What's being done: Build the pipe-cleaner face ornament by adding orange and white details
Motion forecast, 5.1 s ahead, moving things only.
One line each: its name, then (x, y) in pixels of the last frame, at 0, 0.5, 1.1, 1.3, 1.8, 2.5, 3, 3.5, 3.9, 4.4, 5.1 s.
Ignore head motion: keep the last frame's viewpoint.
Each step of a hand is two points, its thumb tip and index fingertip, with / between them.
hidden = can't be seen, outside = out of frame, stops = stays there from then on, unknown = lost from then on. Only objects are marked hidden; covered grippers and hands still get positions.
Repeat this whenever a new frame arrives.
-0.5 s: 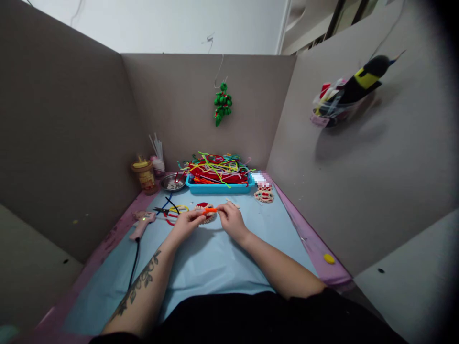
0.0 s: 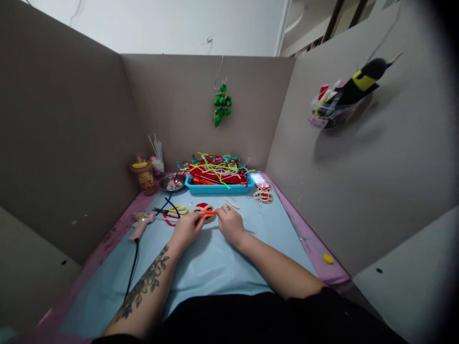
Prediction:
orange pipe cleaner: (209, 213) (208, 216) (207, 223) (208, 213) (208, 211) (206, 220) (206, 221) (207, 211) stops
left hand: (204, 218)/(204, 223) (202, 220)/(202, 222) (200, 222)/(200, 225) (203, 217)/(204, 220) (205, 214)/(208, 215) (198, 216)/(199, 219) (200, 221)/(197, 223) (201, 212)/(201, 210) (200, 210)/(201, 218) (202, 216)/(202, 213) (200, 208)/(197, 219)

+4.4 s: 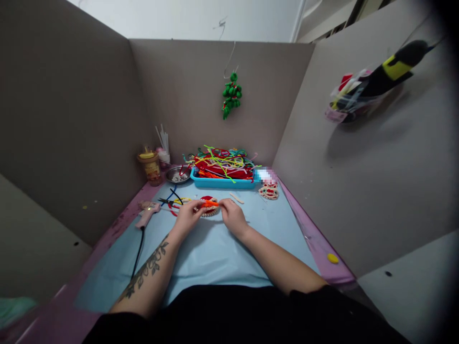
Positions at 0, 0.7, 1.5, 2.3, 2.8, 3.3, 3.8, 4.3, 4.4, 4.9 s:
left hand: (207, 208)/(207, 205) (204, 200)/(201, 211) (201, 208)/(205, 200) (207, 208)/(208, 206) (208, 211)/(208, 202) (204, 211)/(207, 205) (204, 212)/(209, 209) (204, 209)/(206, 210) (204, 209)/(205, 212) (206, 209)/(201, 216)
right hand: (223, 206)/(217, 205) (219, 210)/(212, 210) (219, 209)/(218, 209) (222, 208)/(217, 209) (222, 207)/(219, 208) (217, 213)/(219, 212) stops

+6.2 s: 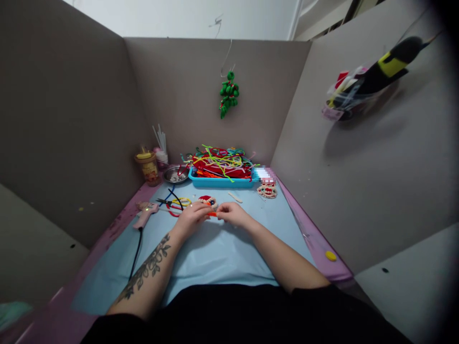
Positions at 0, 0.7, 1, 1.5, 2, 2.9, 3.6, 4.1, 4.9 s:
left hand: (208, 215)/(214, 210) (209, 212)/(208, 218) (211, 214)/(212, 208) (210, 212)/(210, 218) (208, 211)/(211, 209) (208, 214)/(213, 211) (209, 211)/(209, 214) (208, 210)/(208, 215) (208, 212)/(210, 210)
right hand: (216, 214)/(217, 217) (214, 213)/(213, 213) (214, 210)/(212, 211) (213, 213)/(210, 213) (213, 209)/(209, 209) (213, 218)/(211, 220) (214, 213)/(211, 213) (213, 213)/(211, 212) (213, 213)/(212, 220)

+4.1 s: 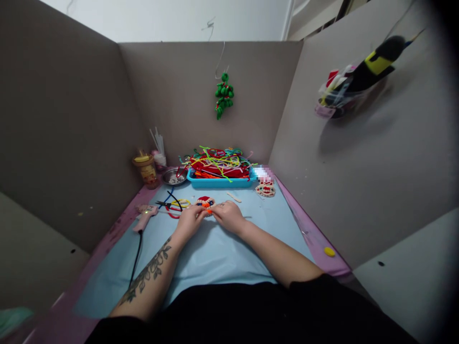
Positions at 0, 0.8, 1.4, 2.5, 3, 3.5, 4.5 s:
orange pipe cleaner: (209, 211) (210, 213) (207, 208) (208, 211) (210, 223) (209, 218) (208, 209)
left hand: (207, 211)/(207, 215) (207, 213)/(209, 211) (203, 208)/(205, 209) (207, 215)/(210, 208) (211, 228)/(217, 214) unknown

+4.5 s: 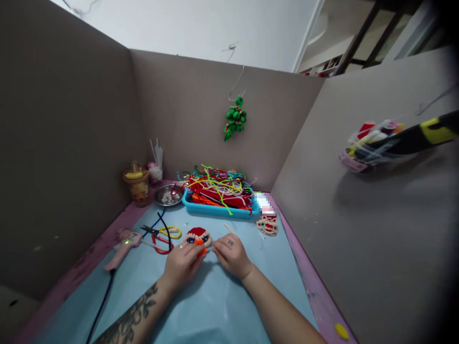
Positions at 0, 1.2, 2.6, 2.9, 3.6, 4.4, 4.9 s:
orange pipe cleaner: (203, 251) (199, 252) (204, 250) (210, 252) (215, 263) (211, 260) (210, 259)
left hand: (202, 254)/(206, 247) (196, 255)/(199, 246) (204, 242)/(203, 235) (206, 252)/(203, 245) (210, 263)/(215, 257) (209, 259)/(209, 260) (206, 262)/(207, 254)
right hand: (215, 250)/(210, 246) (218, 254)/(209, 250) (230, 234)/(228, 235) (214, 247)/(209, 252) (213, 253)/(216, 257) (214, 260)/(211, 262) (213, 257)/(210, 254)

